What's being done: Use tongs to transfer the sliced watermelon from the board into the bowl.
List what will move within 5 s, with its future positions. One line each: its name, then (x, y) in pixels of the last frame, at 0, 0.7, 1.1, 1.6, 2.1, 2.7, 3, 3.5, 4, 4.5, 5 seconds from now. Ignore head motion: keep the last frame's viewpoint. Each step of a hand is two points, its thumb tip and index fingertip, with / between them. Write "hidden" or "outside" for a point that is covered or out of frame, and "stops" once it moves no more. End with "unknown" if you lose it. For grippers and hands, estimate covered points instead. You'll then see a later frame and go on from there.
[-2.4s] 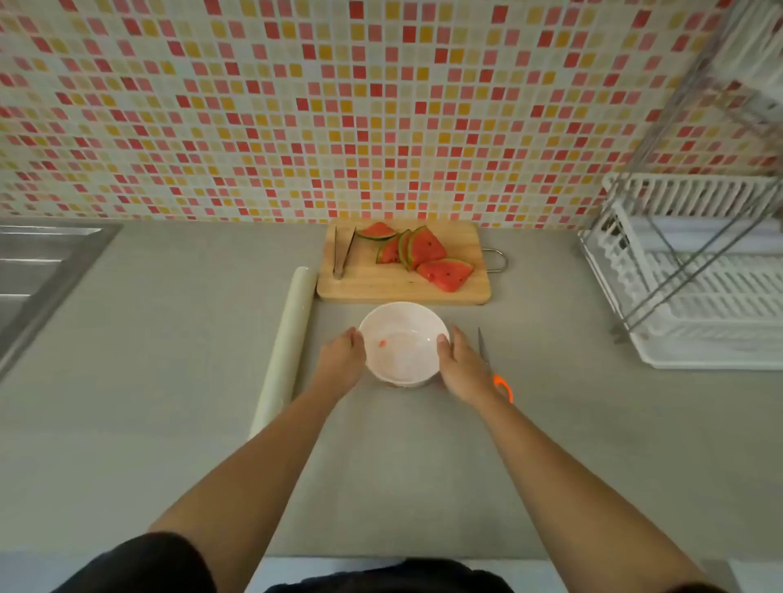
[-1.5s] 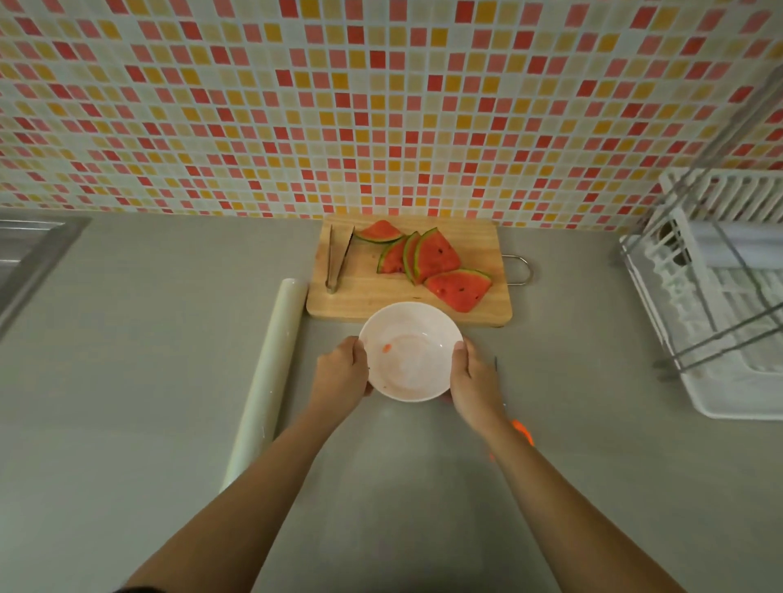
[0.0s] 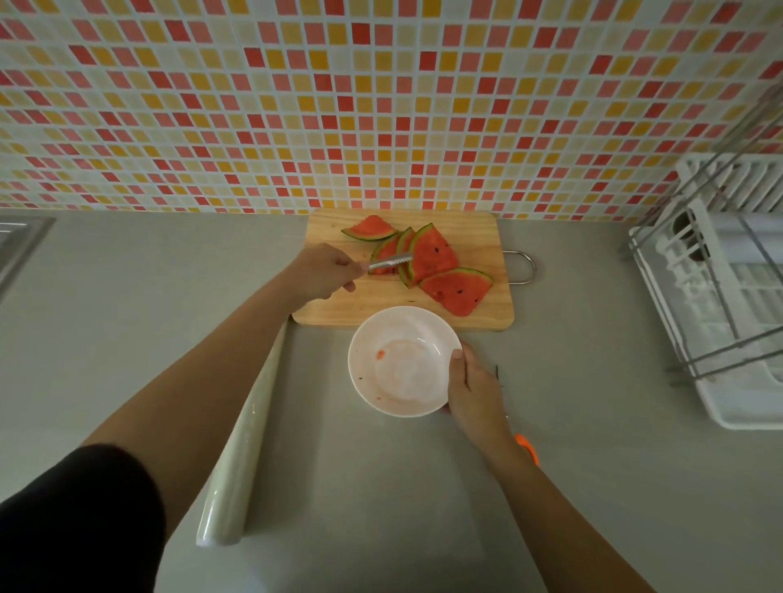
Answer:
metal tongs: (377, 265) (379, 260) (335, 334) (362, 317) (423, 263) (400, 252) (383, 252) (381, 279) (375, 287) (383, 293) (384, 281)
large watermelon slice: (432, 253) (432, 247) (404, 349) (406, 372) stops
wide watermelon slice: (458, 291) (458, 291) (458, 291) (458, 291) (458, 291) (428, 268) (443, 279) stops
left hand: (368, 261)/(362, 278) (363, 265)/(364, 274) (316, 341)/(312, 357) (351, 311)/(331, 320) (411, 259)/(407, 267) (384, 246)/(377, 263) (366, 253)/(359, 276) (364, 280)/(363, 288) (361, 284)/(358, 298) (369, 288)/(368, 299) (372, 280)/(370, 290)
right hand: (457, 351)/(440, 344) (458, 351)/(439, 343) (465, 348)/(443, 361) (462, 347)/(438, 348) stops

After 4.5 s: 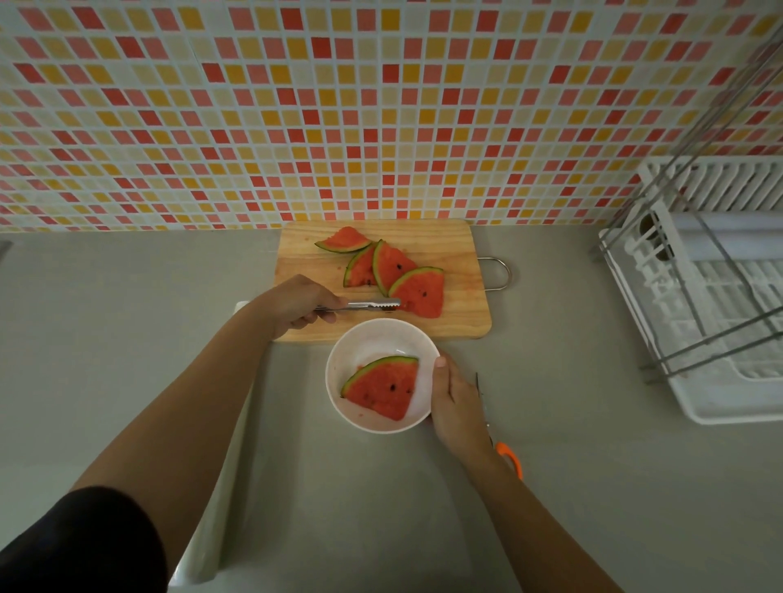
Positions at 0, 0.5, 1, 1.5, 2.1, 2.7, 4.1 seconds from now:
metal tongs: (358, 306) (360, 293) (354, 294) (378, 273) (344, 288) (336, 367) (333, 343)
wide watermelon slice: (418, 291) (421, 285) (419, 286) (418, 287) (396, 292) (390, 385) hidden
left hand: (344, 302)/(344, 312) (347, 294)/(346, 303) (336, 288)/(331, 300) (366, 275)/(362, 288) (322, 299)/(323, 312) (326, 363)/(321, 365) (316, 323)/(291, 334)
right hand: (440, 359)/(418, 352) (441, 360)/(419, 354) (440, 359)/(418, 355) (439, 359)/(418, 354) (442, 357)/(418, 363) stops

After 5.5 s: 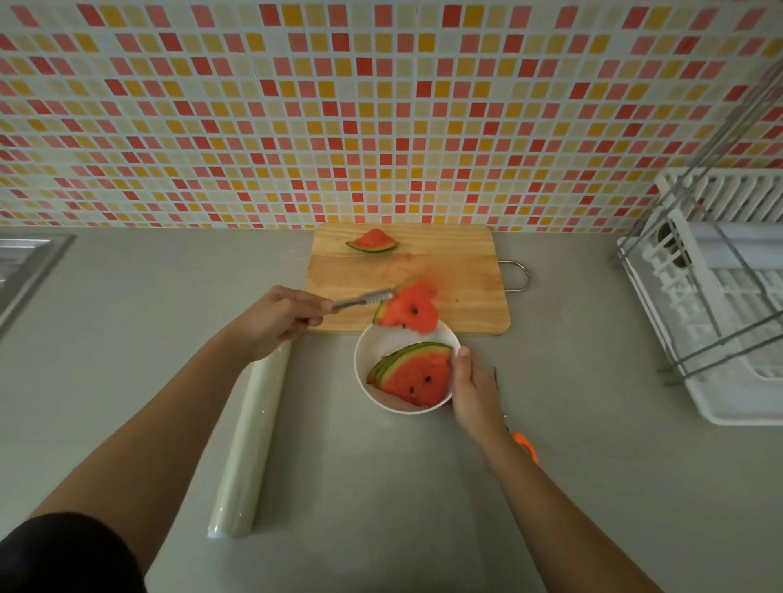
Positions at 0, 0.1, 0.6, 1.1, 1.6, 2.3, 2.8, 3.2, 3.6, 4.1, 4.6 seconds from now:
metal tongs: (354, 302) (358, 325) (356, 302) (355, 248) (358, 270) (348, 324) (352, 336) (340, 345) (361, 365) (354, 336) (373, 346)
notched watermelon slice: (409, 309) (415, 340) (422, 385) stops
small watermelon wedge: (373, 241) (373, 241) (373, 241) (373, 241) (405, 261) (407, 333) (403, 337) (394, 342) (383, 340) (383, 340) (399, 340)
left hand: (330, 309)/(333, 320) (337, 330)/(339, 341) (337, 302)/(341, 307) (334, 268)/(333, 250) (334, 276)/(341, 291) (333, 317)/(322, 342) (336, 329)/(333, 344) (335, 333)/(325, 345) (346, 349)/(339, 365) (348, 327)/(345, 331) (357, 341)/(363, 351)

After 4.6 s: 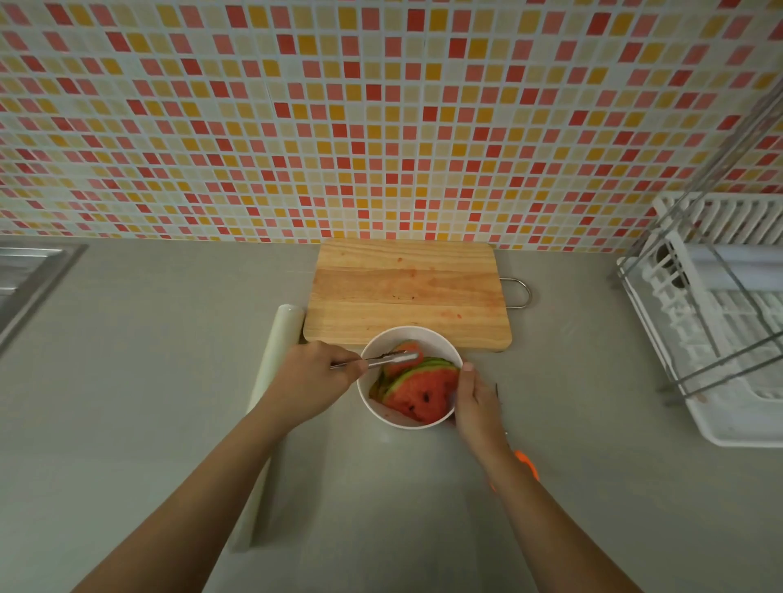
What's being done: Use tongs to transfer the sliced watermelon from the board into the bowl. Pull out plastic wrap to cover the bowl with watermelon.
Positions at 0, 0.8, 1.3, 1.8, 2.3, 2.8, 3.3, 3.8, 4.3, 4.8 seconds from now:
white bowl: (410, 377) (410, 377) (410, 377) (400, 404) (402, 421) stops
metal tongs: (377, 359) (346, 275) (349, 271) (326, 329) stops
small watermelon wedge: (401, 355) (383, 389) stops
roll of plastic wrap: (263, 397) (263, 397) (263, 397) (263, 397) (263, 397) (251, 438) (242, 441) (370, 258) (374, 248) (336, 215)
left hand: (360, 355)/(367, 364) (344, 292)/(330, 291) (352, 288)/(331, 289) (353, 351)/(365, 368) (262, 376)/(274, 369) (265, 387)/(268, 411) (269, 371)/(281, 392) (384, 218)/(377, 201) (396, 221)/(378, 189) (372, 168)/(391, 167)
right hand: (469, 363)/(441, 372) (467, 364)/(444, 372) (467, 363)/(442, 373) (457, 380)/(438, 398) (460, 387)/(440, 402) (460, 388)/(441, 398) (467, 363)/(461, 344) (425, 57)/(422, 57) (445, 35)/(440, 45) outside

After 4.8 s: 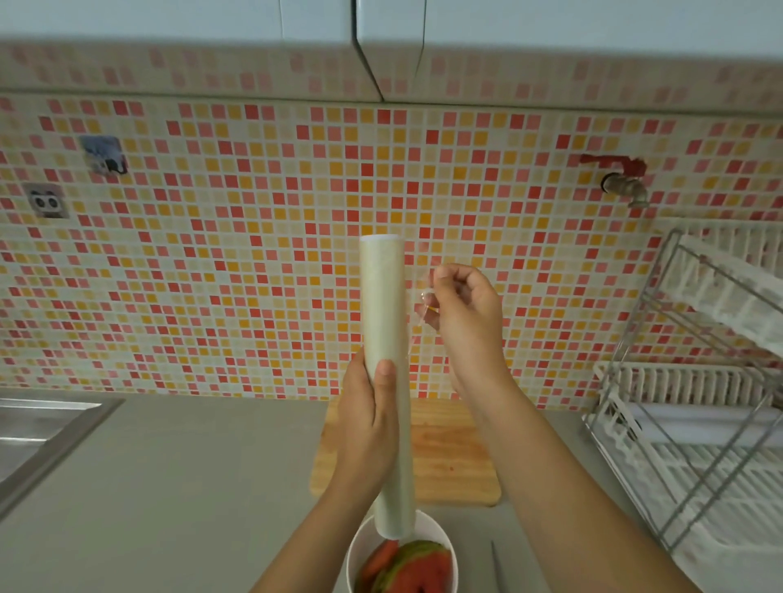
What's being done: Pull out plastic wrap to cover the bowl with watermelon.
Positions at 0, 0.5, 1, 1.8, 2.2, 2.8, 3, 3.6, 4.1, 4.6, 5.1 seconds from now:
roll of plastic wrap: (388, 385) (379, 376) (385, 352) (380, 332) (378, 327) (389, 345) (393, 383) (408, 448) (392, 517) (380, 552) (351, 555)
left hand: (389, 357)/(398, 354) (381, 346)/(393, 343) (382, 326)/(401, 320) (374, 317)/(388, 320) (370, 314)/(383, 314) (384, 323)/(396, 325) (389, 350)/(403, 359) (437, 420)/(406, 412) (413, 462)/(396, 474) (401, 491)/(382, 506) (365, 493)/(357, 513)
right hand: (435, 267)/(429, 272) (421, 308)/(422, 304) (420, 337)/(424, 340) (404, 412)/(408, 417) (398, 451)/(405, 416) (425, 481)/(417, 453) (441, 451)/(436, 441) (452, 407)/(440, 432) (462, 464)/(450, 487) (463, 511)/(452, 535) (460, 525)/(443, 543)

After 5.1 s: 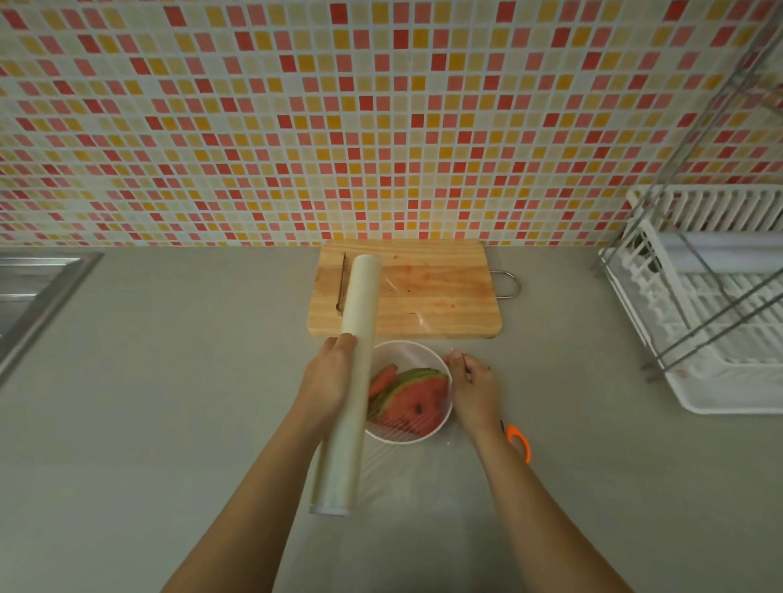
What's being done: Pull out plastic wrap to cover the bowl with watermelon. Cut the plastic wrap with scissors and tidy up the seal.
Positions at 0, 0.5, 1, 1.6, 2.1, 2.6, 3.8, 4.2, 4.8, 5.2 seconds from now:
white bowl: (404, 393) (404, 393) (404, 393) (404, 393) (403, 391) (423, 378) stops
roll of plastic wrap: (350, 381) (337, 395) (339, 389) (338, 392) (339, 392) (354, 384) (351, 390) (346, 386) stops
orange-handled scissors: (509, 430) (509, 430) (509, 430) (509, 430) (509, 430) (509, 430) (509, 430) (509, 430) (509, 430) (500, 460)
left hand: (359, 330)/(353, 347) (351, 350)/(339, 366) (348, 351)/(346, 356) (344, 352)/(346, 362) (338, 349)/(330, 355) (368, 366)/(352, 352) (354, 421)/(346, 424) (354, 428)/(343, 433) (353, 432)/(339, 442) (355, 433)/(341, 442)
right hand: (458, 354)/(440, 369) (454, 353)/(444, 377) (448, 358)/(454, 343) (471, 364)/(443, 350) (461, 367)/(435, 377) (476, 355)/(458, 363) (481, 354)/(464, 361) (480, 355)/(464, 362) (495, 355)/(475, 367) (499, 438)/(513, 436)

